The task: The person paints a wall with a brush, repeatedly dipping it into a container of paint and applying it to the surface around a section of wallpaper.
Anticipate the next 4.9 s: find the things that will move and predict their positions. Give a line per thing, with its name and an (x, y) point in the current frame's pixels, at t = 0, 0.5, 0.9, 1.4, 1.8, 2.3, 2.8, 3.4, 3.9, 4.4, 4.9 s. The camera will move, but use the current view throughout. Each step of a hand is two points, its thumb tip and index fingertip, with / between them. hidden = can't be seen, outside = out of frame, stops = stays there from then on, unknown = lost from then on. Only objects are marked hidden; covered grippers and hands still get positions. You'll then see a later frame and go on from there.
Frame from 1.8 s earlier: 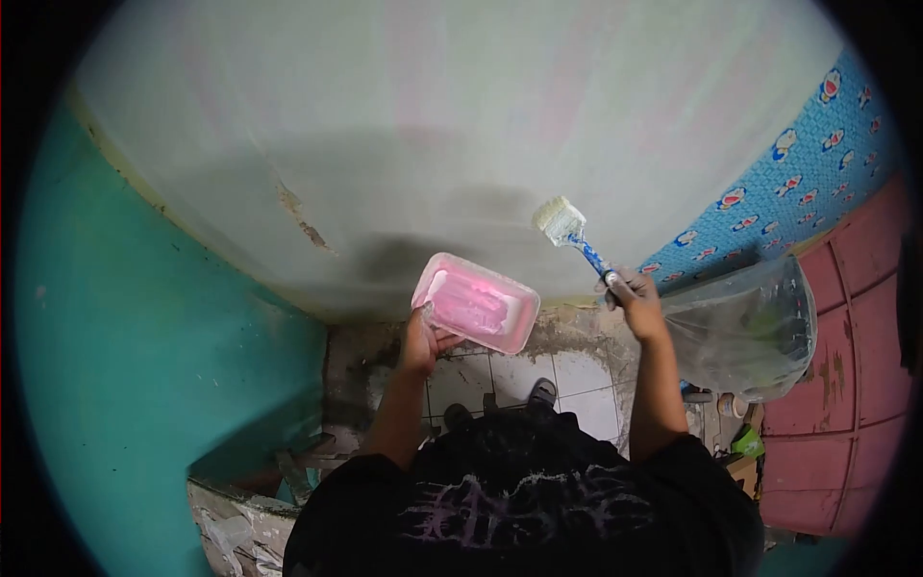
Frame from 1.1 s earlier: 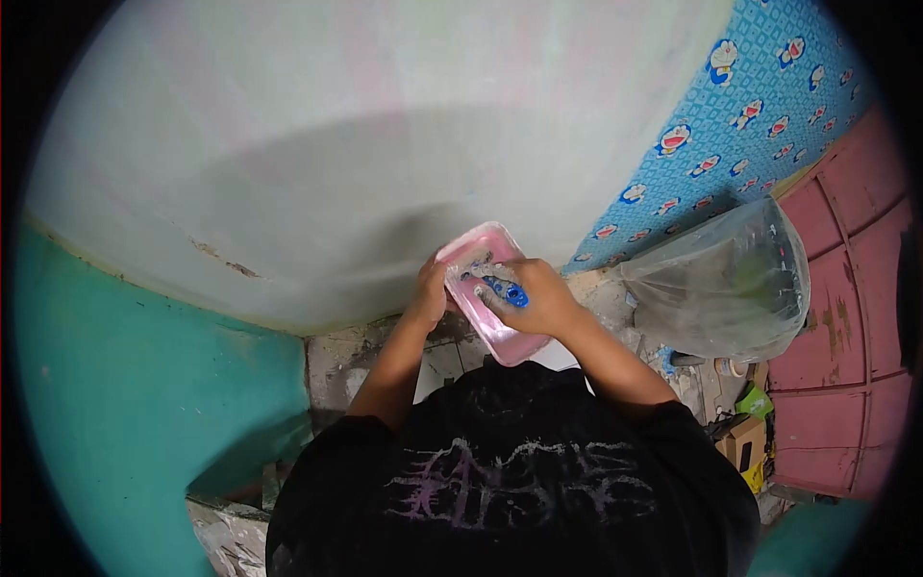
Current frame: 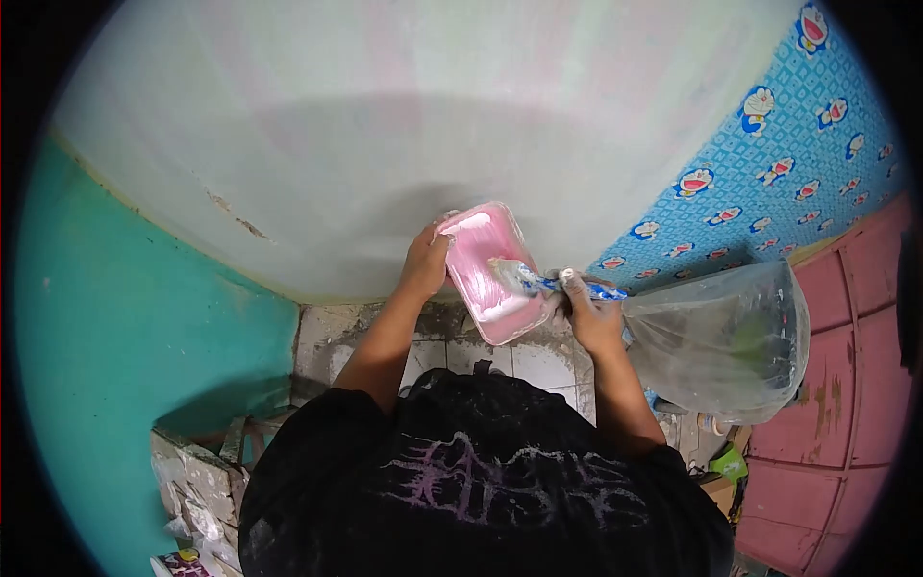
pink plastic paint container: (495, 273) (444, 265) (369, 253) (276, 263) (259, 255) (249, 265) (253, 270) (235, 278) (240, 277) (241, 276) (276, 268)
blue-handled paintbrush: (551, 284) (505, 280) (363, 281) (294, 248) (271, 212) (248, 205) (156, 28) (160, 84) hidden (148, 131) hidden
left hand: (445, 234)/(457, 220) (395, 229)/(404, 215) (330, 212)/(346, 203) (241, 236)/(260, 230) (221, 226)/(246, 228) (217, 231)/(243, 230) (217, 243)/(240, 240) (203, 255)/(224, 249) (207, 253)/(228, 251) (209, 252)/(230, 250) (240, 244)/(261, 239)
right hand: (566, 273)/(549, 281) (539, 259)/(514, 270) (357, 286)/(371, 281) (299, 226)/(299, 237) (290, 199)/(267, 207) (251, 192)/(254, 189) (144, 27)/(164, 8) (165, 92)/(164, 87) unknown

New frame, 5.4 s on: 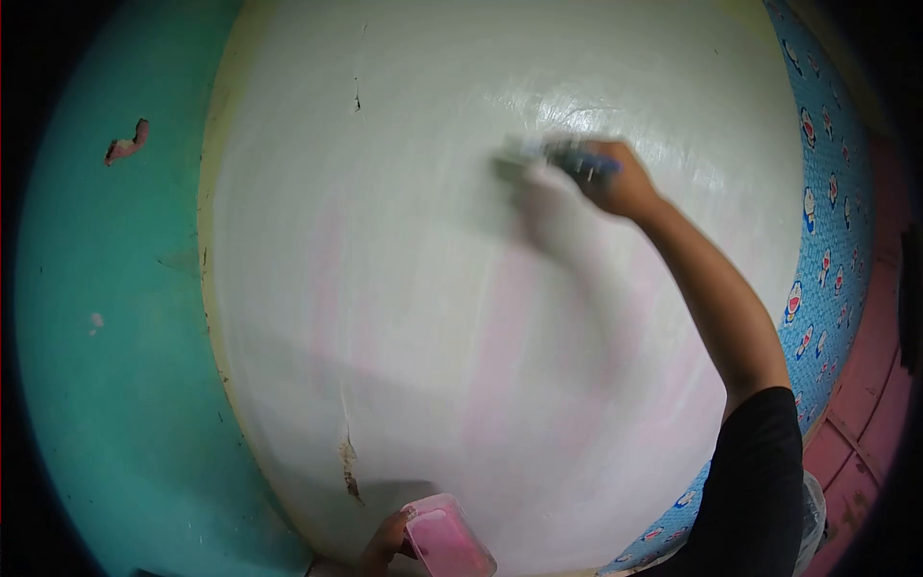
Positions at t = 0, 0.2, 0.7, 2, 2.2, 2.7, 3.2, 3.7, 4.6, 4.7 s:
pink plastic paint container: (448, 539) (455, 540) (440, 546) (431, 557) (431, 555) (428, 561) (431, 562) (409, 568) stops
blue-handled paintbrush: (558, 156) (562, 133) (536, 293) (580, 77) (528, 248) (495, 430) (574, 127) (463, 495) (484, 413) (471, 467)
left hand: (409, 511)/(425, 513) (417, 511)/(431, 512) (400, 516)/(413, 516) (393, 522)/(408, 525) (392, 521)/(407, 523) (392, 529)/(408, 534) (394, 527)/(410, 528) (372, 536)/(387, 537) (379, 540)/(390, 537) (375, 544)/(388, 546)
right hand: (564, 165)/(556, 157) (570, 144)/(560, 129) (543, 310)/(531, 299) (580, 93)/(574, 78) (545, 279)/(529, 263) (507, 439)/(499, 430) (573, 134)/(567, 119) (470, 508)/(455, 500) (488, 439)/(469, 426) (475, 492)/(460, 481)

